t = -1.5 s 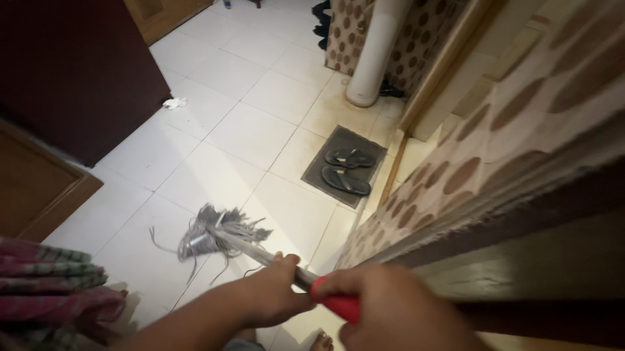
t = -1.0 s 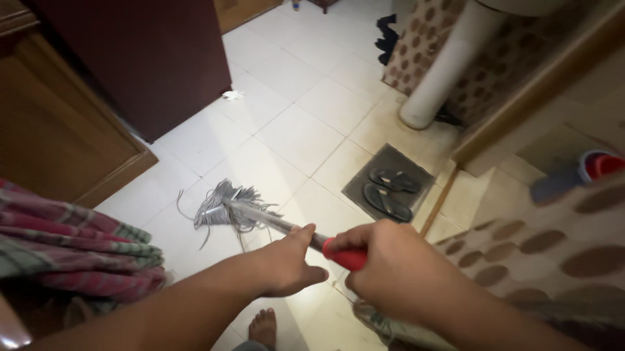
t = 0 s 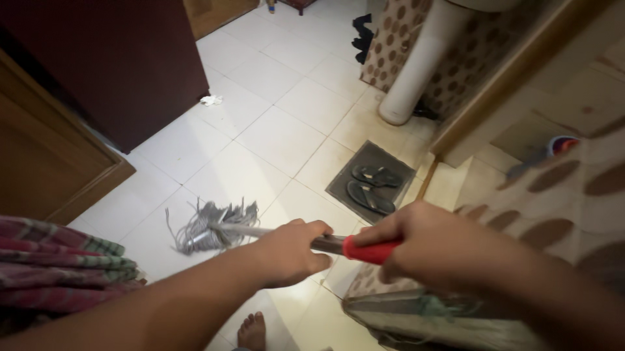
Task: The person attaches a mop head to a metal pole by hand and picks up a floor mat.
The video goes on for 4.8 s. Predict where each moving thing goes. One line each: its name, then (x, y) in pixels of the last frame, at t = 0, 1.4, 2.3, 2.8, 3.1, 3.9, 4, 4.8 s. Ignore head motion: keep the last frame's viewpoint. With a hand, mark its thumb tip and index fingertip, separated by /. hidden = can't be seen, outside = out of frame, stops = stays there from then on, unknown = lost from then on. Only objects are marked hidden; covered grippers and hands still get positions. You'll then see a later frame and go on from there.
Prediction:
string mop with metal pole and red grip: (258, 233) (229, 225) (216, 220) (288, 264) (299, 269) (228, 241) (217, 237) (194, 244)
left hand: (328, 262)/(327, 233) (280, 263)/(277, 218) (283, 251)/(253, 205) (371, 291)/(324, 242) (373, 301)/(332, 244) (290, 284)/(275, 239) (277, 280)/(265, 240) (262, 278)/(246, 244)
right hand: (389, 282)/(358, 248) (308, 251)/(286, 236) (291, 237)/(271, 216) (413, 284)/(380, 250) (408, 302)/(379, 268) (309, 273)/(293, 254) (300, 274)/(284, 254) (264, 294)/(255, 261)

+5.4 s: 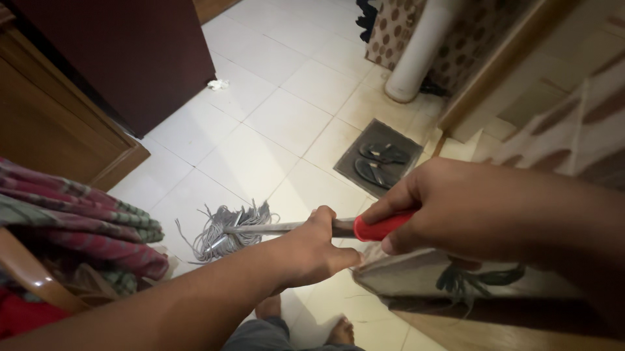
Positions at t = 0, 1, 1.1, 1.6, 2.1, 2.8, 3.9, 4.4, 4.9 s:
string mop with metal pole and red grip: (279, 229) (275, 242) (266, 236) (211, 206) (197, 198) (276, 222) (242, 213) (209, 196) (214, 200)
left hand: (358, 259)/(329, 227) (337, 285)/(314, 247) (322, 280)/(302, 251) (264, 253)/(249, 221) (247, 241)/(236, 213) (353, 251)/(317, 221) (312, 253)/(282, 226) (256, 238)/(245, 212) (274, 237)/(249, 212)
right hand: (382, 251)/(370, 234) (365, 290)/(342, 268) (352, 284)/(331, 265) (256, 248)/(238, 231) (235, 238)/(225, 221) (345, 223)/(374, 246) (298, 233)/(307, 255) (232, 224)/(243, 231) (249, 215)/(258, 235)

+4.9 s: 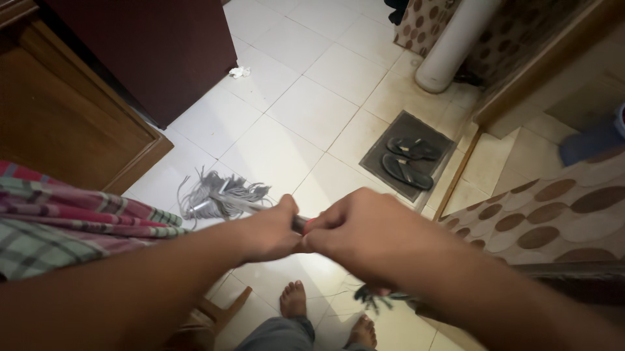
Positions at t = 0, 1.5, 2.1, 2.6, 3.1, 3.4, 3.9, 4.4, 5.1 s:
string mop with metal pole and red grip: (260, 210) (304, 228) (262, 189) (299, 204) (373, 250) (377, 264) (330, 231) (281, 197) (307, 207)
left hand: (320, 248)/(289, 216) (370, 275)/(341, 237) (312, 230)/(295, 199) (368, 237)/(335, 206) (464, 272)/(411, 237) (457, 291)/(404, 252) (390, 278)/(360, 240) (331, 240)/(314, 207) (378, 238)/(353, 213)
right hand: (308, 234)/(311, 252) (368, 276)/(369, 275) (300, 222)/(312, 234) (362, 213)/(390, 242) (494, 225)/(525, 263) (482, 278)/(526, 317) (412, 273)/(426, 297) (330, 236)/(343, 248) (381, 221)/(407, 254)

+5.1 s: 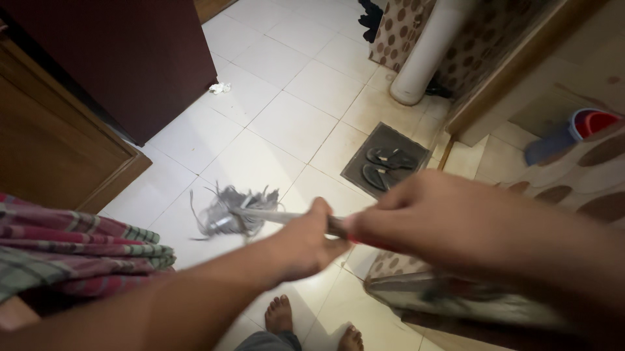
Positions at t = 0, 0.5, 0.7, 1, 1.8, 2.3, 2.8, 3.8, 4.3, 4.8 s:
string mop with metal pole and red grip: (281, 217) (381, 276) (392, 285) (380, 270) (288, 170) (263, 123) (280, 108) (302, 51) (337, 20) (456, 12)
left hand: (352, 243)/(328, 221) (479, 334)/(437, 291) (473, 350)/(432, 304) (422, 310)/(396, 271) (310, 218)/(302, 190) (272, 194)/(260, 170) (285, 148)/(283, 160) (305, 89)/(298, 92) (396, 4)/(380, 7) outside
right hand: (348, 226)/(376, 257) (513, 336)/(513, 340) outside (474, 325)/outside (311, 198)/(339, 220) (285, 133)/(292, 150) (333, 108)/(366, 132) outside outside outside

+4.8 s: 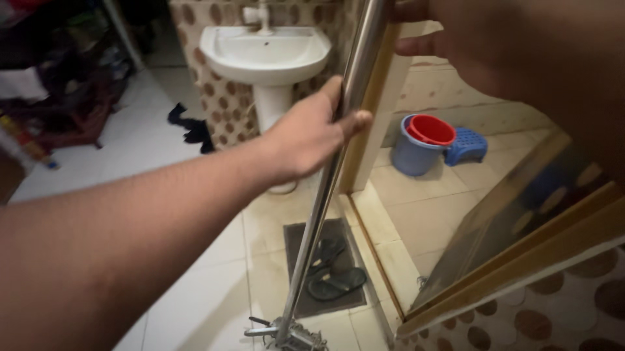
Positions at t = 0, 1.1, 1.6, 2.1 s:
string mop with metal pole and red grip: (320, 203) (586, 86) outside outside
left hand: (370, 111)/(358, 93) (617, 73)/(600, 70) outside outside

